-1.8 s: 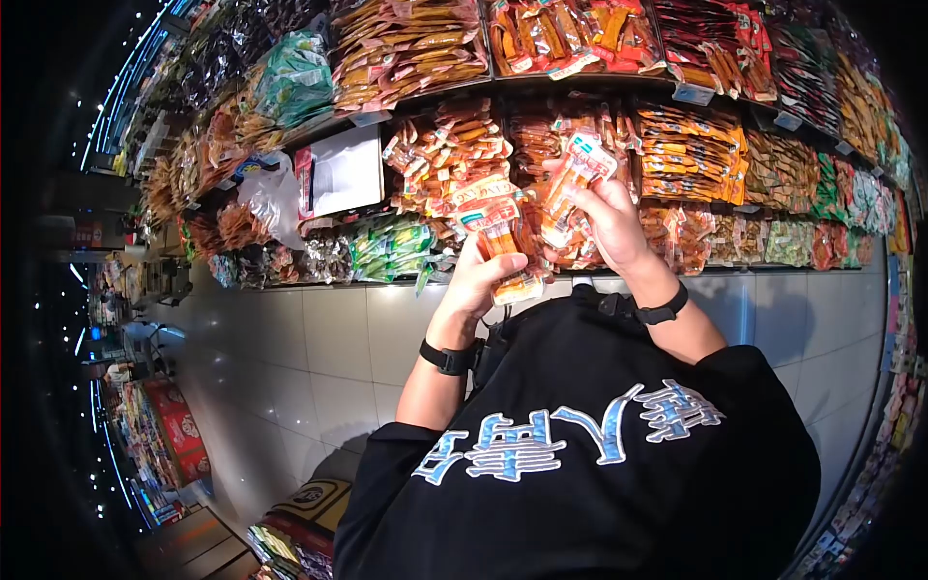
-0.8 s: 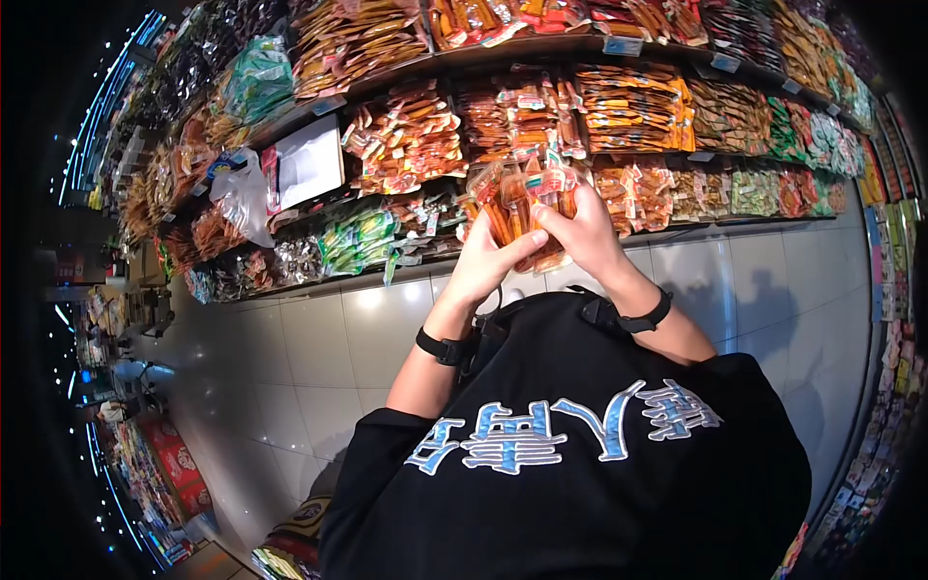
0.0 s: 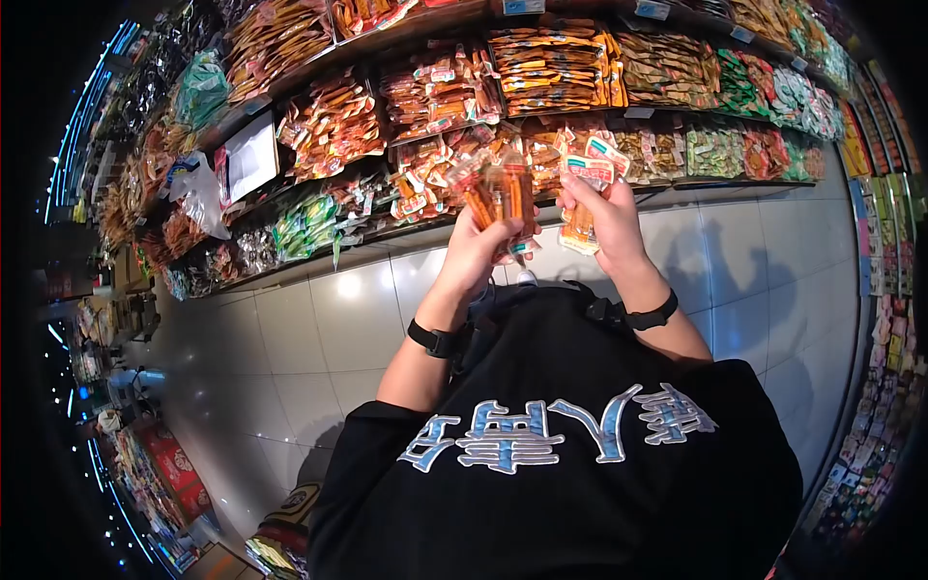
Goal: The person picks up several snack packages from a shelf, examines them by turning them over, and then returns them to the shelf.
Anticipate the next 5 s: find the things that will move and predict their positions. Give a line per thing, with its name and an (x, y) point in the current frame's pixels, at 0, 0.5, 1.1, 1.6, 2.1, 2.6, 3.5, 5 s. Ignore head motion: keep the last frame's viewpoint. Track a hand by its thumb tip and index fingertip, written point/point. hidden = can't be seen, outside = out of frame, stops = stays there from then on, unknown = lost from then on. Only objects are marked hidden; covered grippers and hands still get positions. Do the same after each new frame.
bunch of orange snack packets: (515, 193) (465, 211) (417, 257) (382, 280) (383, 282) (423, 236) (516, 116) (511, 86)
left hand: (518, 218)/(523, 195) (459, 243)/(453, 210) (389, 290)/(389, 276) (345, 291)/(341, 272) (348, 313)/(353, 283) (395, 249)/(403, 222) (488, 116)/(517, 128) (454, 69)/(461, 72)
right hand: (567, 180)/(565, 170) (487, 197)/(477, 185) (405, 253)/(403, 245) (386, 312)/(388, 280) (383, 279)/(387, 285) (427, 239)/(427, 236) (536, 88)/(527, 72) (515, 65)/(499, 49)

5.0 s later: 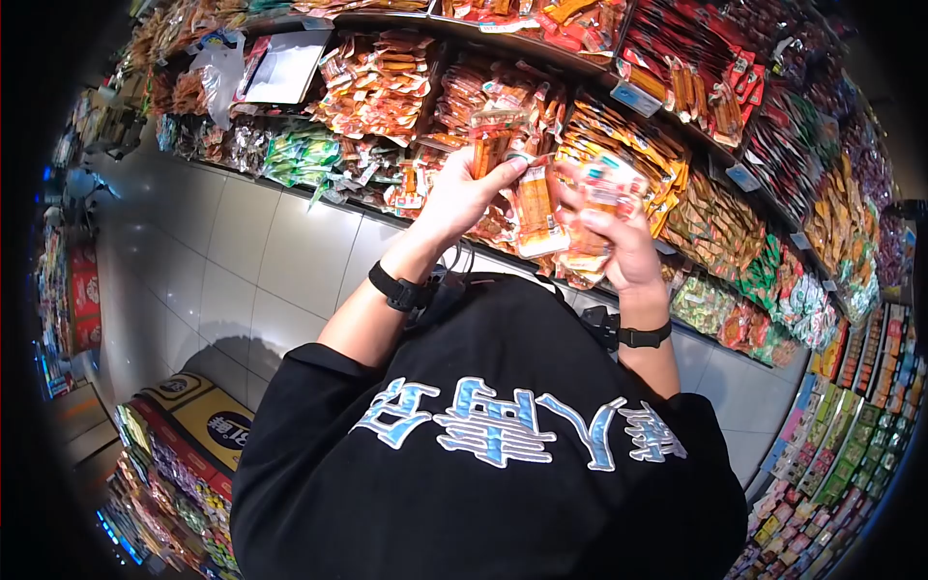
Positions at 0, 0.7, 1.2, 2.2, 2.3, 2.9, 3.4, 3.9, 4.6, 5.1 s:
bunch of orange snack packets: (566, 203) (615, 212) (608, 230) (629, 151) (685, 78) (684, 49) stops
left hand: (524, 162)/(529, 162) (515, 204)/(519, 169) (521, 208)/(526, 203) (494, 181)/(503, 178) (468, 183)/(478, 180) (449, 200)/(458, 197) (433, 179)/(443, 179) (328, 139)/(338, 142) (234, 85)/(258, 84) (137, 65)/(155, 56)
right hand: (585, 206)/(582, 168) (608, 222)/(620, 188) (601, 236)/(609, 203) (623, 146)/(642, 120) (672, 74)/(697, 56) (672, 64)/(703, 42) (567, 108)/(571, 84) (452, 91)/(468, 59) (450, 88)/(474, 73) (454, 97)/(474, 85)

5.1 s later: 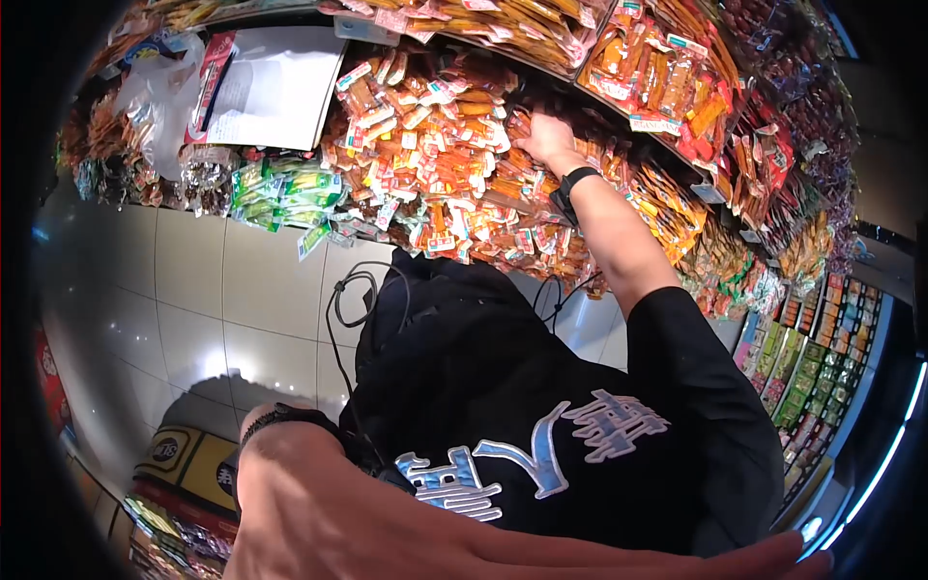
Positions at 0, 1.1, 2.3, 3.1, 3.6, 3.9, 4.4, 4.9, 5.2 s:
bunch of orange snack packets: (525, 130) (570, 169) (711, 280) (719, 297) (711, 293) (700, 284) (698, 289) (707, 307) (704, 308)
left hand: outside (524, 203)/(510, 179) (695, 295)/(689, 288) (707, 299)/(704, 276) (699, 297)/(697, 281) (696, 299)/(695, 285) (708, 301)/(696, 279) (701, 299)/(696, 288) (696, 312)/(691, 289)
right hand: (519, 142)/(538, 126) (575, 174)/(571, 159) (711, 296)/(712, 272) (724, 310)/(723, 280) (717, 309)/(717, 284) (698, 301)/(708, 271) (688, 313)/(700, 274) (710, 317)/(711, 293) (713, 317)/(714, 294)

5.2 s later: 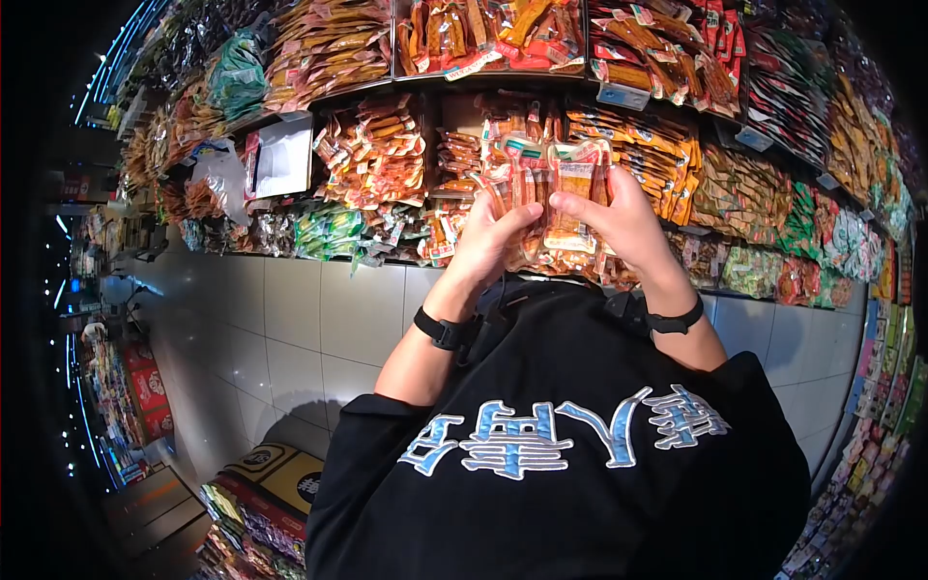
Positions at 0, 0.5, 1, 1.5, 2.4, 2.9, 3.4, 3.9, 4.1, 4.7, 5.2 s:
bunch of orange snack packets: (548, 193) (554, 191) (555, 181) (554, 186) (543, 198) (528, 162) (546, 181) (642, 110) (707, 10) (712, 37) (713, 40)
left hand: (536, 203)/(540, 183) (551, 198)/(556, 197) (554, 198)/(552, 176) (540, 190)/(538, 163) (529, 188)/(540, 175) (530, 174)/(531, 170) (527, 171)/(554, 170) (566, 187)/(559, 155) (541, 195)/(549, 179) (525, 209)/(537, 200) (462, 231)/(476, 225)
right hand: (557, 197)/(557, 170) (544, 224)/(564, 167) (571, 197)/(574, 155) (591, 173)/(578, 152) (571, 189)/(568, 150) (557, 176)/(565, 159) (535, 210)/(550, 165) (625, 124)/(644, 87) (699, 12)/outside (714, 47)/(740, 33) (516, 174)/(512, 153)

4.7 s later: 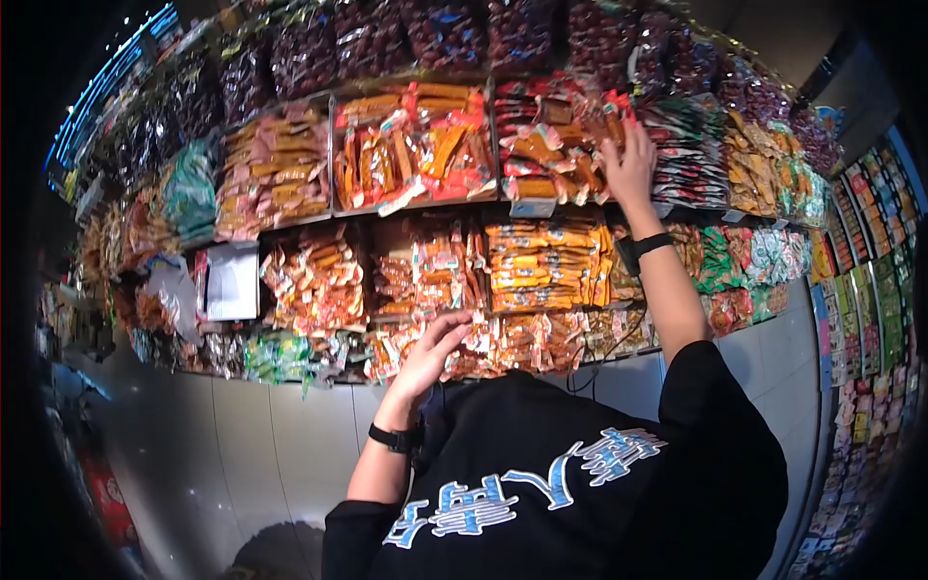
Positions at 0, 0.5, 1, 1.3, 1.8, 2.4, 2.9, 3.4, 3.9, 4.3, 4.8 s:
bunch of orange snack packets: hidden (440, 245) (440, 245) (443, 250) (440, 238) (314, 331) (305, 321) (401, 315) (432, 350) (370, 366) (335, 393)
left hand: (461, 328)/(469, 318) (409, 354)/(420, 346) (317, 372)/(331, 364) (285, 358)/(299, 353) (268, 349)/(283, 345) (270, 313)/(308, 310) (281, 312)/(295, 305) (375, 322)/(379, 307) (383, 357)/(396, 331) (369, 393)/(347, 359) (320, 425)/(303, 387)
right hand: (607, 142)/(630, 120) (448, 296)/(442, 277) (415, 275)/(412, 236) (428, 264)/(429, 239) (416, 243)/(419, 229) (285, 323)/(285, 298) (289, 311)/(297, 294) (415, 338)/(411, 331) (481, 343)/(443, 341) (356, 384)/(358, 357) (337, 399)/(327, 391)

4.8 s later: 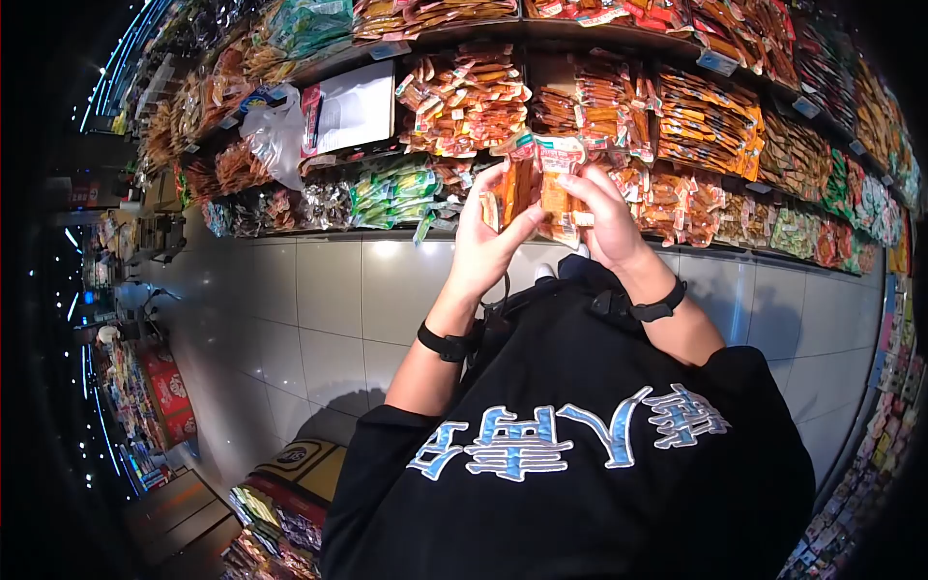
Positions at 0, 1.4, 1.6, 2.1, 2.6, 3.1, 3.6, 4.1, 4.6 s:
bunch of orange snack packets: (539, 186) (760, 134) (781, 134) (806, 137) (808, 138) (802, 135) (815, 142) (796, 118) outside
left hand: (539, 210)/(514, 166) (714, 115)/(698, 85) (709, 100)/(717, 89) (755, 146)/(765, 130) (773, 139)/(779, 141) (773, 127)/(776, 124) (796, 181)/(816, 145) (791, 188)/(793, 137) (776, 158)/(773, 134)
right hand: (567, 178)/(549, 171) (767, 140)/(739, 108) (783, 138)/(763, 114) (801, 137)/(783, 120) (796, 138)/(778, 125) (800, 147)/(783, 119) (815, 135)/(805, 121) (787, 131)/(779, 108) outside

